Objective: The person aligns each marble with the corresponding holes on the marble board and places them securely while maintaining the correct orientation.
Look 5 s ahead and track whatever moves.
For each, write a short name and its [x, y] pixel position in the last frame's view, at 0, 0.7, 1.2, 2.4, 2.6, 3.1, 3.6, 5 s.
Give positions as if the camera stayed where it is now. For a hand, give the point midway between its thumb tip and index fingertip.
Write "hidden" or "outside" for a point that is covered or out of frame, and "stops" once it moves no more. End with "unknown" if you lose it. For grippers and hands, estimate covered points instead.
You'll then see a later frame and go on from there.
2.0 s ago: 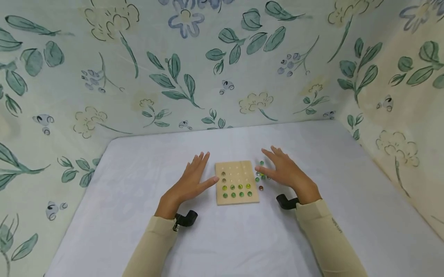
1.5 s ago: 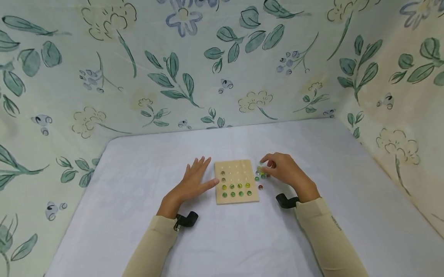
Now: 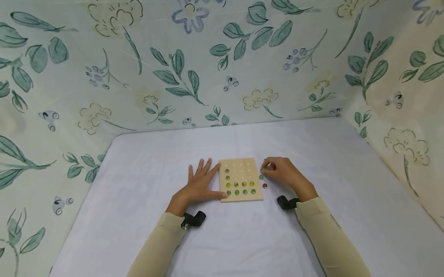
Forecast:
brownish glass marble: [262, 171] [262, 171] [260, 167] [236, 162] [231, 162] [227, 163] stops
right hand: [266, 171] [266, 172] [265, 167] [240, 162] [235, 163] [230, 163] stops

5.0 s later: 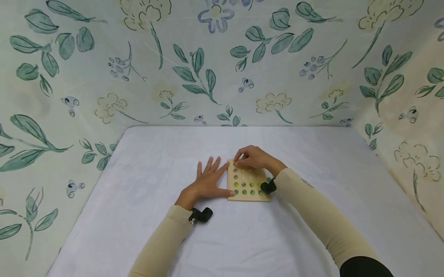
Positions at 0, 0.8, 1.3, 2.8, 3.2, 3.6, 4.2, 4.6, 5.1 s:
right hand: [239, 164] [250, 164] [261, 165] [282, 170] stops

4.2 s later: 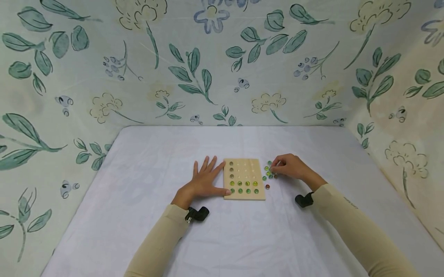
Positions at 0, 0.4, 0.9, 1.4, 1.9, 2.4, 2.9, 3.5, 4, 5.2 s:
dark green glass marble: [271, 168] [271, 168] [272, 168] [268, 162] [256, 160] [243, 160] [238, 162] stops
right hand: [275, 169] [276, 169] [278, 168] [274, 163] [260, 160] [247, 160] [242, 162] [242, 164] [241, 164] [244, 161]

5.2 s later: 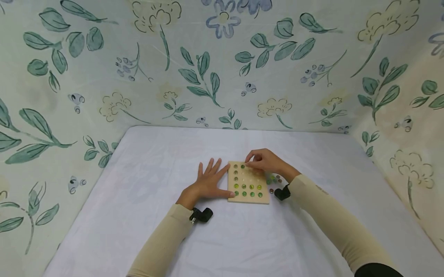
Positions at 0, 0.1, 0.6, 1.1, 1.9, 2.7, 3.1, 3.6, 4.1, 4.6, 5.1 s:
green glass marble: [268, 182] [268, 182] [268, 182] [268, 182] [268, 182] [269, 182] [269, 183] [268, 182] [269, 181] [267, 178] [263, 172]
right hand: [249, 164] [251, 163] [261, 166] [269, 173] [273, 182] [273, 183] [272, 184] [273, 184] [273, 183] [271, 180] [266, 174]

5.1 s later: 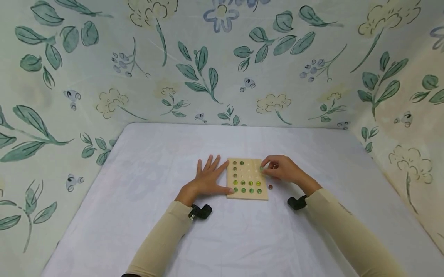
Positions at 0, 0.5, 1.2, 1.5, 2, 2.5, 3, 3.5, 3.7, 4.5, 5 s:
green glass marble: [262, 168] [255, 163] [249, 163] stops
right hand: [265, 170] [258, 165] [252, 164] [252, 163] [252, 164] [252, 164] [253, 164] [262, 158] [268, 157] [276, 159] [277, 161]

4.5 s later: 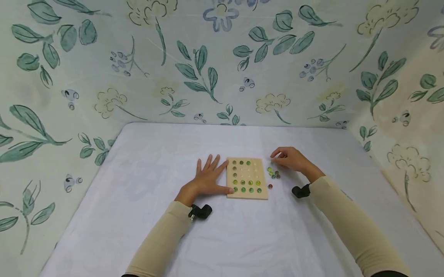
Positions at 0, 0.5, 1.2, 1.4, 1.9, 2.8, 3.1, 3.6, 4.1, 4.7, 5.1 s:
green glass marble: [273, 162] [273, 162] [272, 163] [273, 163] [272, 162] [266, 160] [260, 160] [256, 162] stops
right hand: [275, 159] [276, 161] [276, 163] [277, 163] [277, 162] [270, 160] [264, 161] [259, 163] stops

